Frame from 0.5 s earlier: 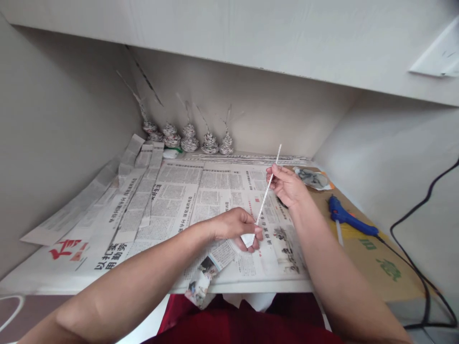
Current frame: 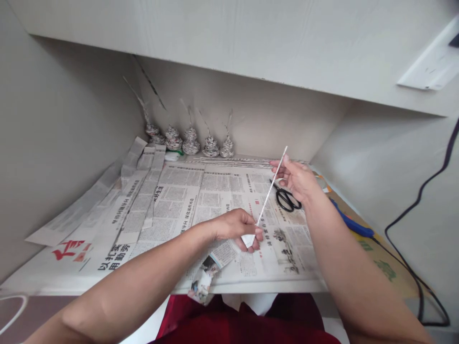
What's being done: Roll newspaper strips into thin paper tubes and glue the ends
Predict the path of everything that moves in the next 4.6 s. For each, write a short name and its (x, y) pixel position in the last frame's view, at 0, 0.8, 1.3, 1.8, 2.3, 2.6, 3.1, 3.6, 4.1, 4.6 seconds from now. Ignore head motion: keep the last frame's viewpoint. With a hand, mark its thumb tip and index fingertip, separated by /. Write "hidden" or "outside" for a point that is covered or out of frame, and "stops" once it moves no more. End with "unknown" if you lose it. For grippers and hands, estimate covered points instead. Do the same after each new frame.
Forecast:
rolled newspaper strip tube: (268, 195) (261, 189) (250, 184) (252, 185) (254, 185) (255, 182) (252, 179) (252, 184) (251, 176) (248, 173)
left hand: (267, 232)/(263, 243) (265, 222)/(262, 232) (263, 212)/(259, 221) (263, 216)/(261, 225) (262, 214)/(261, 221) (263, 215)/(261, 222) (263, 214)/(262, 222) (263, 214)/(261, 222) stops
right hand: (282, 156)/(275, 165) (274, 164)/(265, 170) (249, 192)/(245, 195) (250, 194)/(251, 199) (251, 194)/(249, 198) (253, 192)/(251, 196) (252, 197)/(248, 200) (259, 178)/(256, 186) (309, 186)/(308, 186) (298, 176)/(299, 175)

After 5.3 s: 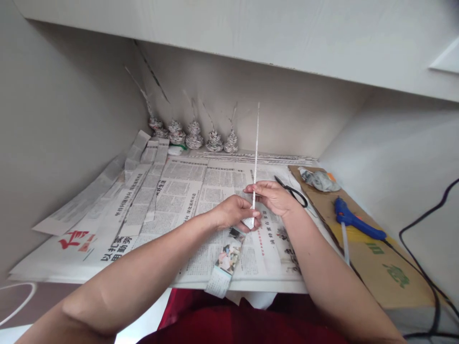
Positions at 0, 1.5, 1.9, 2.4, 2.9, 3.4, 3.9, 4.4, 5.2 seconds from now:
rolled newspaper strip tube: (256, 168) (259, 163) (258, 160) (257, 158) (263, 151) (260, 154) (264, 152) (261, 149) (266, 150)

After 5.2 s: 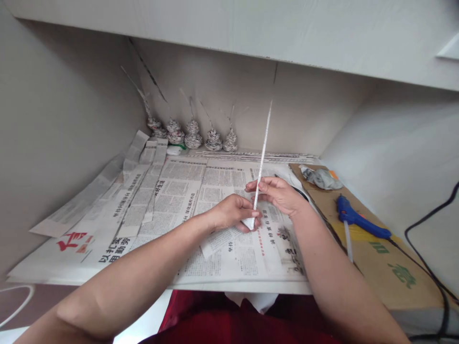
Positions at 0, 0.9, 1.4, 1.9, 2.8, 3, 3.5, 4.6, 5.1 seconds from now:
rolled newspaper strip tube: (264, 147) (267, 147) (269, 147) (272, 147) (273, 147) (276, 148) (276, 148) (313, 168) (293, 190)
left hand: (264, 215)/(263, 222) (265, 217)/(263, 222) (264, 218)/(264, 223) (263, 218)/(263, 222) (261, 218)/(261, 219) (261, 218)/(262, 219) (258, 221)/(260, 219) (235, 183)/(231, 182) (209, 159)/(209, 159)
right hand: (257, 185)/(251, 186) (257, 185)/(255, 186) (256, 191)/(252, 190) (258, 187)/(255, 188) (258, 188)/(254, 189) (259, 184)/(256, 188) (257, 183)/(260, 187) (256, 178)/(253, 178) (254, 176)/(246, 175)

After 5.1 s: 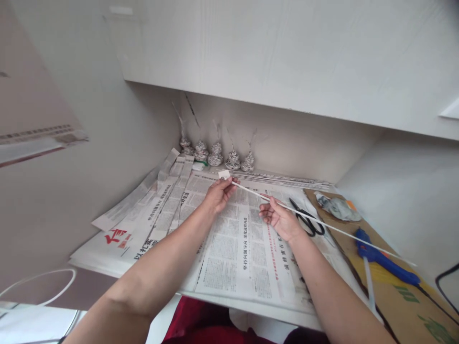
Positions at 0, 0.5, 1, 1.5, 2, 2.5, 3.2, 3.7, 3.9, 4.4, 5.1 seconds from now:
rolled newspaper strip tube: (308, 217) (303, 230) (273, 261) (267, 253) (264, 244) (265, 245) (268, 247) (269, 261) (270, 260) (268, 261) (274, 262)
left hand: (232, 179)/(231, 179) (224, 176)/(223, 176) (227, 175)/(230, 177) (230, 176)/(233, 178) (235, 180)/(237, 182) (238, 182)/(240, 185) (241, 187)/(241, 187) (241, 187)/(243, 188) (242, 187)/(247, 187) stops
right hand: (271, 198)/(263, 196) (266, 225)/(264, 207) (280, 261)/(277, 278) (266, 251)/(263, 263) (255, 234)/(257, 243) (251, 227)/(255, 233) (253, 225)/(254, 231) (254, 226)/(254, 236) (252, 223)/(252, 231) (254, 223)/(251, 233) (250, 221)/(252, 228)

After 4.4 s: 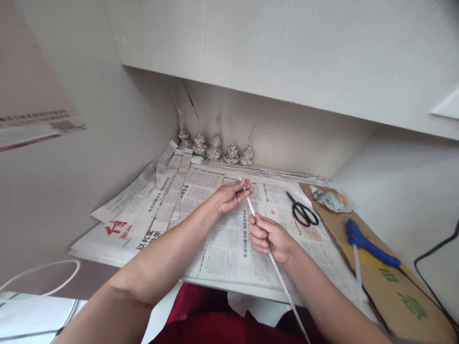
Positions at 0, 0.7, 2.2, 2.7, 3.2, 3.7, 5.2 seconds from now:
rolled newspaper strip tube: (268, 248) (274, 249) (270, 247) (270, 248) (267, 238) (267, 250) (266, 253)
left hand: (244, 181)/(248, 182) (243, 178)/(249, 182) (241, 176)/(245, 181) (240, 174)/(243, 181) (223, 167)/(230, 174) (215, 165)/(220, 171) (212, 163)/(217, 169)
right hand: (256, 214)/(253, 223) (251, 212)/(253, 219) (249, 209)/(250, 217) (250, 214)/(250, 221) (254, 231)/(255, 233) (273, 254)/(265, 263) (282, 268)/(272, 289)

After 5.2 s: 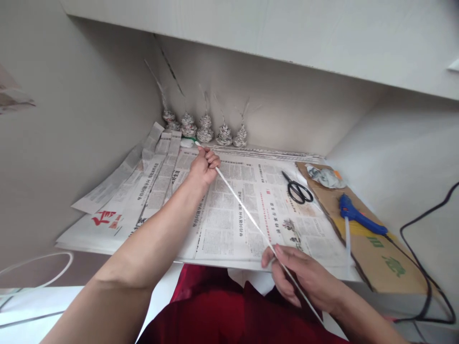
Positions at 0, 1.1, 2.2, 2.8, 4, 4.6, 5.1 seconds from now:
rolled newspaper strip tube: (260, 231) (256, 220) (257, 216) (258, 223) stops
left hand: (200, 144)/(206, 150) (200, 146)/(208, 151) (204, 147)/(212, 150) (207, 146)/(213, 153) (214, 149)/(221, 157) (218, 151)/(225, 159) (219, 154)/(224, 161)
right hand: (276, 244)/(266, 263) (254, 219)/(256, 230) (248, 211)/(253, 218) (248, 208)/(250, 219) (244, 191)/(244, 205) (240, 187)/(242, 200) (241, 193)/(241, 205)

